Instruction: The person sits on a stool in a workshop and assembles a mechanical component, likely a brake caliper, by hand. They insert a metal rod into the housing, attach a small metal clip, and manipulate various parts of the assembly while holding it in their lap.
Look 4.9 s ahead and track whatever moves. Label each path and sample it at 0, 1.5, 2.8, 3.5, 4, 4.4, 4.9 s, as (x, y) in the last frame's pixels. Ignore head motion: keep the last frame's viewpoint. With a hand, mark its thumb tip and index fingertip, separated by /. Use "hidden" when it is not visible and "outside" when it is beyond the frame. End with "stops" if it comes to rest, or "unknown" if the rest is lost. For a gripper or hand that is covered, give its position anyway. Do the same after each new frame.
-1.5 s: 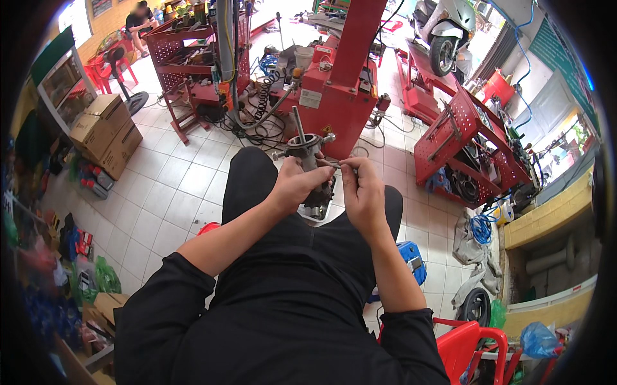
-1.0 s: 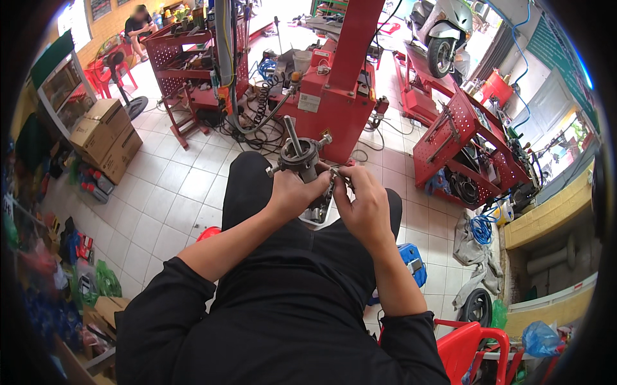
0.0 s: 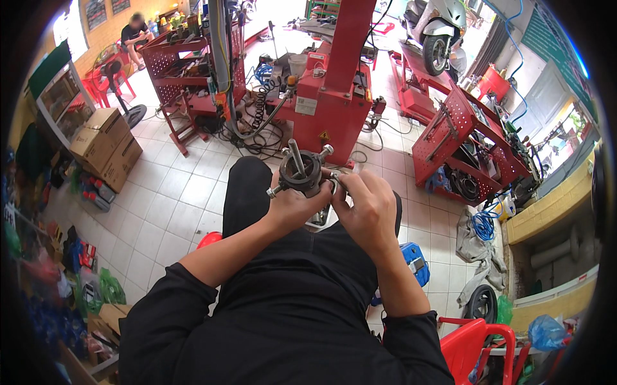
small steel bolt: (337, 180) (345, 191) (337, 193) (333, 183) (349, 190) (338, 182) (338, 184)
left hand: (326, 185)/(327, 177) (327, 198)/(321, 180) (329, 200)/(323, 177) (329, 194)/(315, 172) (329, 189)/(316, 179) (328, 191)/(314, 170) (327, 185)/(314, 176)
right hand: (340, 189)/(347, 186) (344, 198)/(345, 188) (342, 193)/(347, 195) (345, 181)/(343, 187) (357, 184)/(354, 198) (352, 181)/(354, 191) (335, 200)/(348, 190)

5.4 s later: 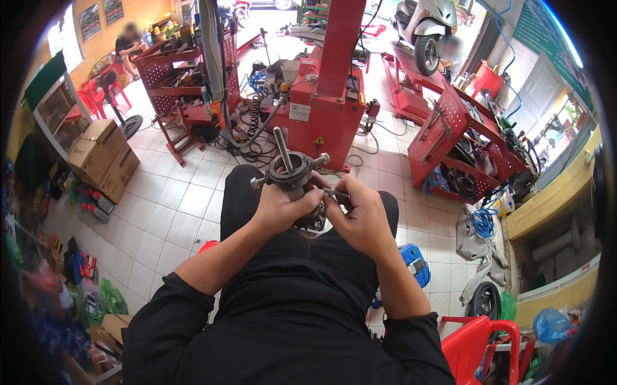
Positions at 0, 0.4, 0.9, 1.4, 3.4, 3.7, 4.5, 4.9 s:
round metal housing with central rod and side bolts: (290, 173) (290, 177) (286, 175) (288, 179) (283, 172) (283, 169) (301, 195) (314, 197)
small steel bolt: (335, 193) (333, 192) (328, 186) (334, 191) (330, 194) (325, 192) (350, 174) (342, 178)
left hand: (319, 193)/(320, 178) (318, 193)/(317, 185) (315, 190)/(313, 184) (314, 197)/(308, 177) (313, 189)/(311, 185) (313, 189)/(311, 182) (312, 198)/(312, 199) (321, 211)/(316, 199)
right hand: (327, 201)/(339, 195) (326, 205)/(340, 195) (332, 194)/(338, 197) (328, 200)/(336, 200) (326, 205)/(332, 207) (332, 197)/(331, 203) (353, 170)/(347, 177) (329, 191)/(319, 191)

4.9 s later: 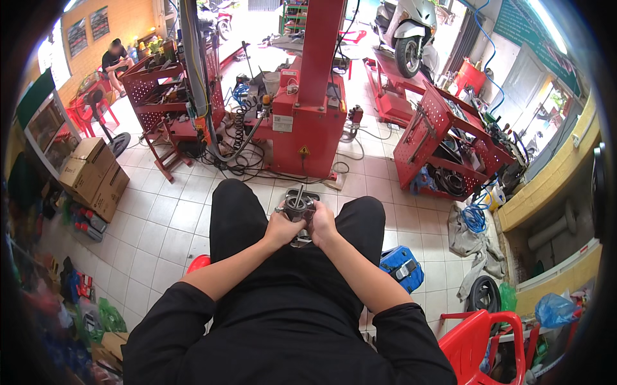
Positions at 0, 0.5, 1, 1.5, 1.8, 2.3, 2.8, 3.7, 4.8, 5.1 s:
round metal housing with central rod and side bolts: (299, 207) (298, 205) (282, 195) (281, 197) (281, 195) (284, 199) (294, 204) (300, 194) (294, 190) (295, 190)
small steel bolt: (325, 186) (317, 192) (309, 197) (300, 200) hidden hidden hidden hidden hidden hidden
left hand: (306, 221)/(301, 208) (302, 215)/(298, 203) (297, 203)/(296, 193) (296, 202)/(296, 198) (294, 201)/(294, 194) (293, 198)/(298, 200) (298, 203)/(304, 207) (297, 199)/(297, 196) (294, 193)/(290, 188) (295, 193)/(291, 187)
right hand: (314, 200)/(304, 201) (316, 199)/(304, 200) (321, 196)/(311, 197) (301, 203)/(300, 203) (300, 203)/(300, 199) (301, 204)/(303, 198) (305, 205)/(307, 199) (305, 196)/(302, 196) (295, 208)/(301, 201) (293, 207)/(300, 203)

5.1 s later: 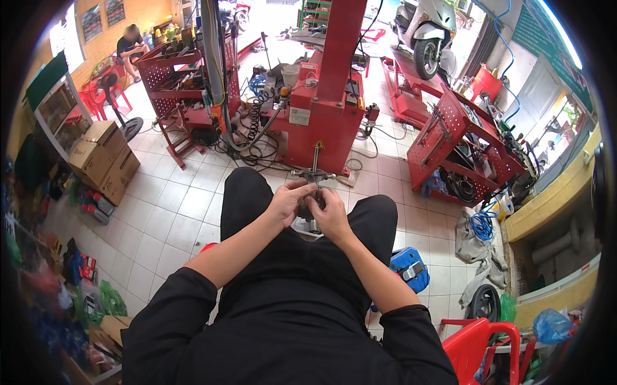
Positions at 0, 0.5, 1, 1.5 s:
right hand: (309, 200)/(315, 197) (310, 200)/(316, 198) (329, 190)/(329, 182) (326, 187)/(327, 174)

